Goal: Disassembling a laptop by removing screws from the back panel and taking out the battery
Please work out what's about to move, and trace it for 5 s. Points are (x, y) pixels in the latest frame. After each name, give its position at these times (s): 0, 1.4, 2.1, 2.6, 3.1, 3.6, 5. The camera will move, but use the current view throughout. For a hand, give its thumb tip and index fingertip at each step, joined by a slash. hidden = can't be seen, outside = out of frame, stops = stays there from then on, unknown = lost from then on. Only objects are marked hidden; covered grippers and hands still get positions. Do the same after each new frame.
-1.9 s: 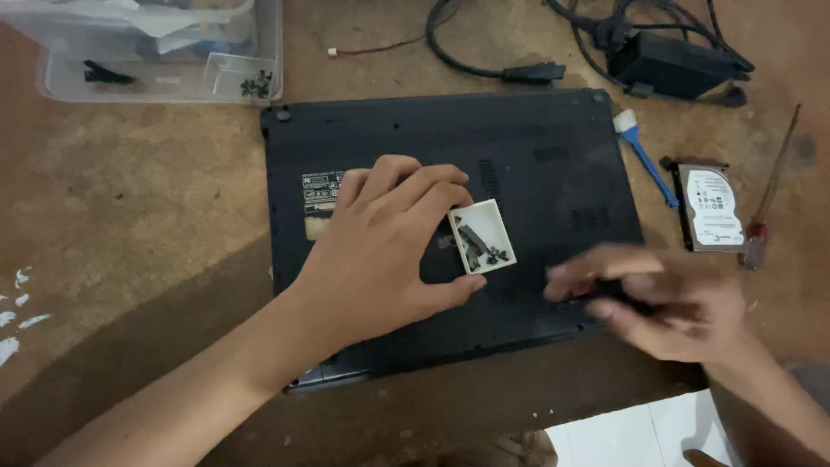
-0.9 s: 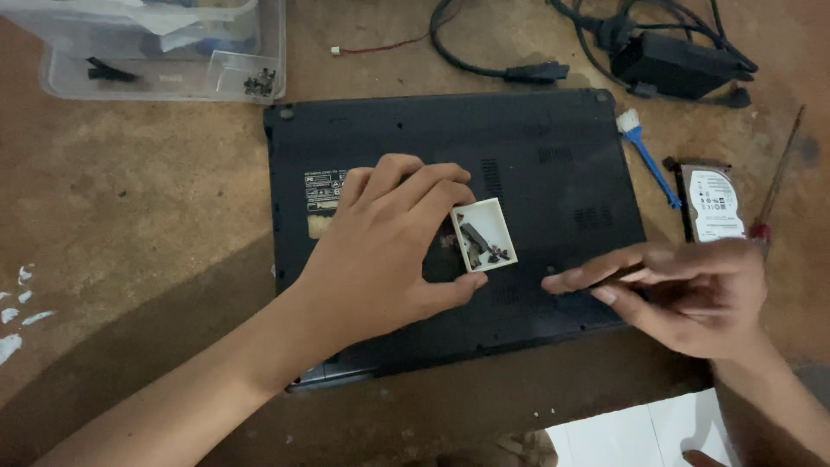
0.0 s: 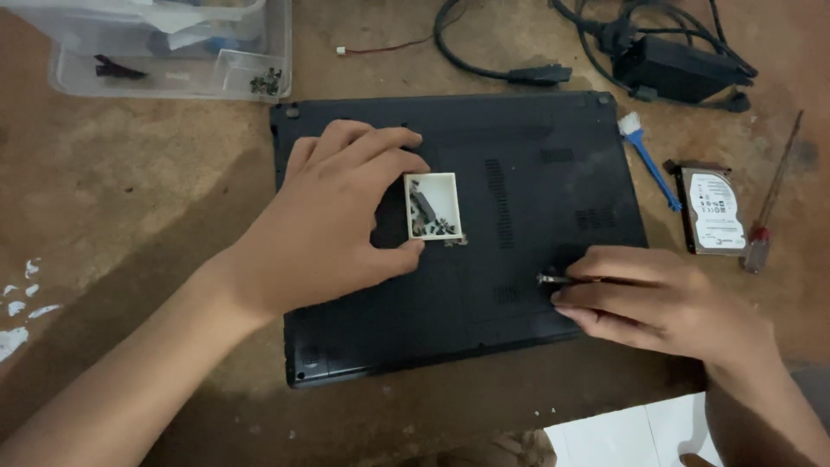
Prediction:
small white square screw tray: (432, 206) (404, 202) stops
black precision screwdriver with silver cap: (573, 280) (613, 301) (694, 275) (702, 249) (598, 235) (689, 276) (453, 37)
tiny black screw: hidden hidden hidden (674, 277) (563, 261) hidden (427, 99)
left hand: (421, 248)/(426, 173) (513, 349)/(525, 311) (507, 339)/(538, 322) (500, 350)/(543, 328) (557, 266)/(567, 261) (553, 261)/(564, 267) (425, 119)/(426, 106)
right hand: (582, 319)/(561, 299) (593, 332)/(591, 312) (678, 297)/(681, 295) (678, 276)/(678, 278) (570, 277)/(569, 256) (697, 302)/(655, 268) (433, 79)/outside

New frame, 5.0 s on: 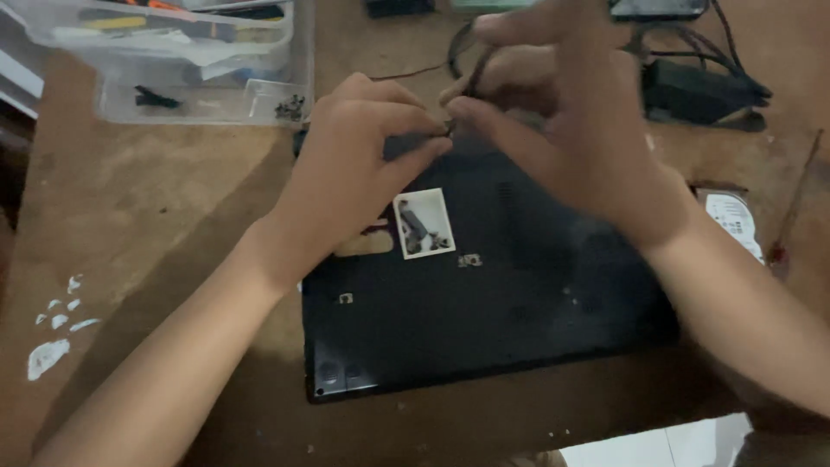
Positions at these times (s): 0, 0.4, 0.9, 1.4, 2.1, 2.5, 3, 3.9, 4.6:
black precision screwdriver with silver cap: (476, 75) (433, 89) (468, 69) (490, 76) (510, 81) (525, 80) (510, 53) (499, 28) outside
long black laptop battery: (464, 133) (464, 133) (464, 133) (464, 133) (464, 133) (457, 132) (458, 115) (447, 77) (461, 27)
left hand: (447, 146)/(447, 133) (426, 143)/(424, 137) (446, 136)/(441, 127) (346, 142)/(343, 144) (344, 165)/(360, 142) (337, 164)/(354, 149) (343, 173)/(358, 150) (331, 166)/(351, 127) (448, 79)/(450, 96)
right hand: (456, 111)/(497, 39) (430, 113)/(443, 49) (461, 102)/(484, 3) (653, 49)/(652, 36) (488, 164)/(480, 121) (508, 159)/(496, 115) (496, 131)/(490, 94) (481, 126)/(475, 64) outside

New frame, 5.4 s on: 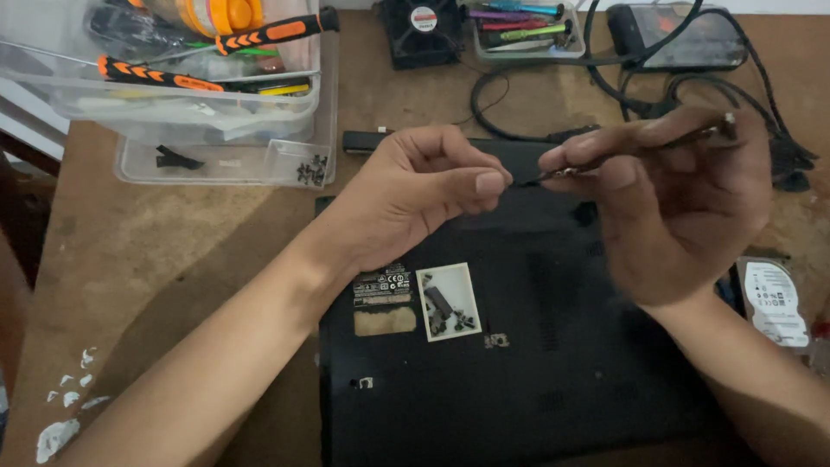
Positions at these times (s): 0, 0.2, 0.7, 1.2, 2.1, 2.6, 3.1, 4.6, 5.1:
black precision screwdriver with silver cap: (629, 152) (644, 155) (633, 150) (486, 151) (482, 161) (484, 162) (482, 163) (471, 168) (466, 177)
left hand: (489, 182)/(489, 177) (498, 184)/(498, 179) (505, 178)/(515, 176) (462, 186)/(463, 183) (419, 186)/(435, 193) (405, 220)/(405, 213) (390, 223)/(418, 214) (397, 229)/(411, 220) (398, 233)/(410, 220)
right hand: (618, 163)/(646, 135) (631, 159)/(659, 138) (606, 146)/(662, 128) (481, 171)/(505, 117) (481, 188)/(502, 132) (472, 187)/(506, 137) (474, 187)/(497, 152) (468, 190)/(482, 146) (470, 200)/(473, 149)

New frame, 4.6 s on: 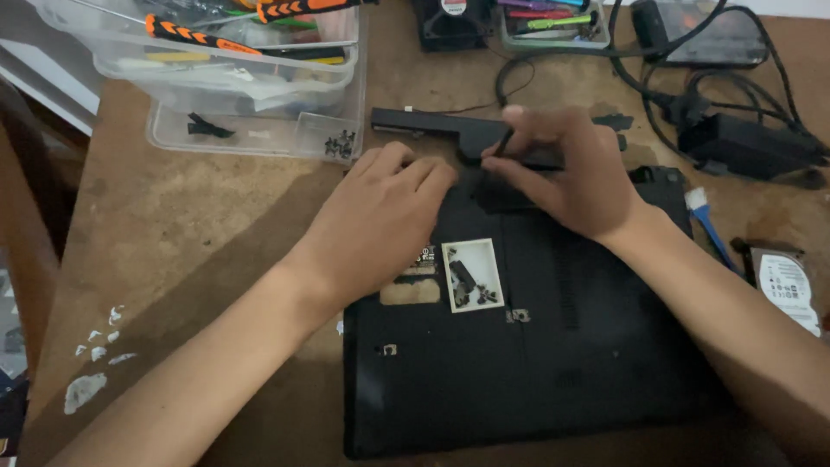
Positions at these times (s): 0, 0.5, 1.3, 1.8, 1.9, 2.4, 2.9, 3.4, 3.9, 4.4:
black precision screwdriver with silver cap: (502, 143) (498, 151) (581, 123) (600, 190) (600, 192) (597, 194) (598, 194) (599, 193) (650, 184) (694, 212)
left hand: (425, 201)/(439, 193) (426, 205)/(439, 193) (441, 224)/(453, 212) (483, 310)/(491, 306) (482, 306)/(490, 305) (494, 303)/(492, 311) (490, 290)/(485, 294) (483, 309)/(482, 309) (509, 283)/(507, 289) (552, 273)/(551, 228)
right hand: (496, 167)/(517, 119) (498, 175)/(509, 120) (554, 170)/(629, 69) (575, 232)/(630, 147) (577, 231)/(629, 148) (568, 231)/(630, 145) (569, 229)/(630, 143) (570, 225)/(639, 143) (601, 217)/(714, 135) (602, 232)/(800, 137)

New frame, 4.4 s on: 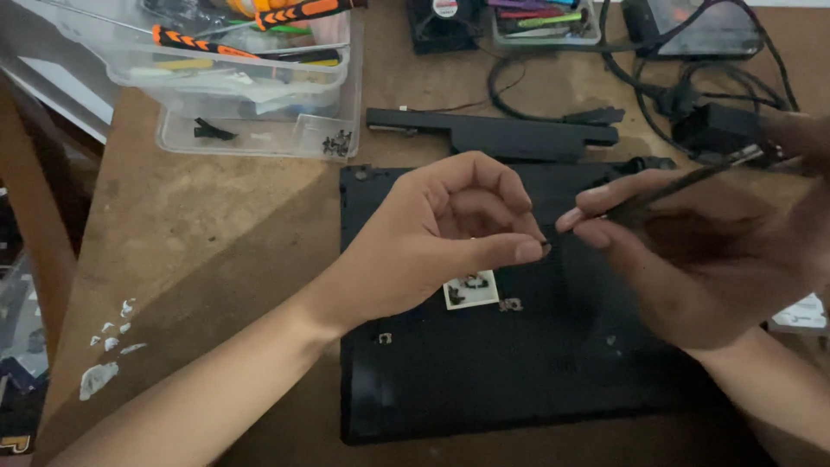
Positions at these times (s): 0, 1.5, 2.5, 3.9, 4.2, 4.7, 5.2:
black precision screwdriver with silver cap: (664, 191) (580, 140) (581, 138) (579, 142) (580, 139) (695, 66) (726, 147)
left hand: (528, 253)/(529, 212) (531, 154)/(552, 126) (414, 172)/(427, 170) (417, 176)/(425, 173) (416, 175)/(422, 171) (421, 173)/(426, 164) (448, 291)/(452, 297)
right hand: (584, 218)/(747, 111) (582, 163)/(604, 107) (577, 158)/(607, 115) (563, 167)/(593, 154) (572, 160)/(609, 118) (671, 96)/(694, 84) (677, 190)/(666, 198)

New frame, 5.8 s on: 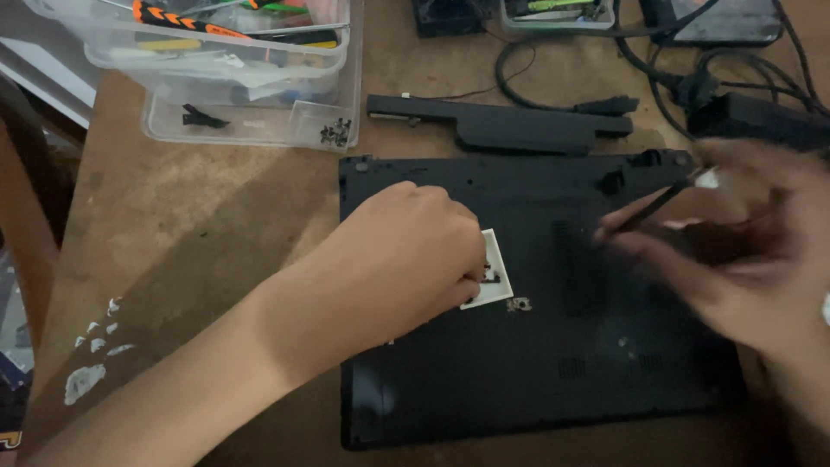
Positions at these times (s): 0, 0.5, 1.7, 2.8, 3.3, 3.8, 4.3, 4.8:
black precision screwdriver with silver cap: (651, 208) (639, 213) (734, 235) (680, 117) (669, 126) (680, 121) (678, 122) (671, 127)
tiny black screw: hidden hidden (592, 237) (642, 148) hidden hidden hidden hidden
left hand: (467, 279)/(437, 290) (460, 268)/(451, 281) (573, 230)/(555, 215) (614, 135)/(639, 125) (610, 130)/(638, 124) (499, 122)/(552, 90) (372, 163)/(383, 154) (381, 184)/(390, 168)
right hand: (641, 253)/(675, 143) (615, 262)/(672, 155) (649, 221)/(639, 218) (673, 147)/(717, 84) (666, 154)/(702, 100) (676, 152)/(721, 88) (670, 153)/(706, 105) (661, 152)/(699, 96)

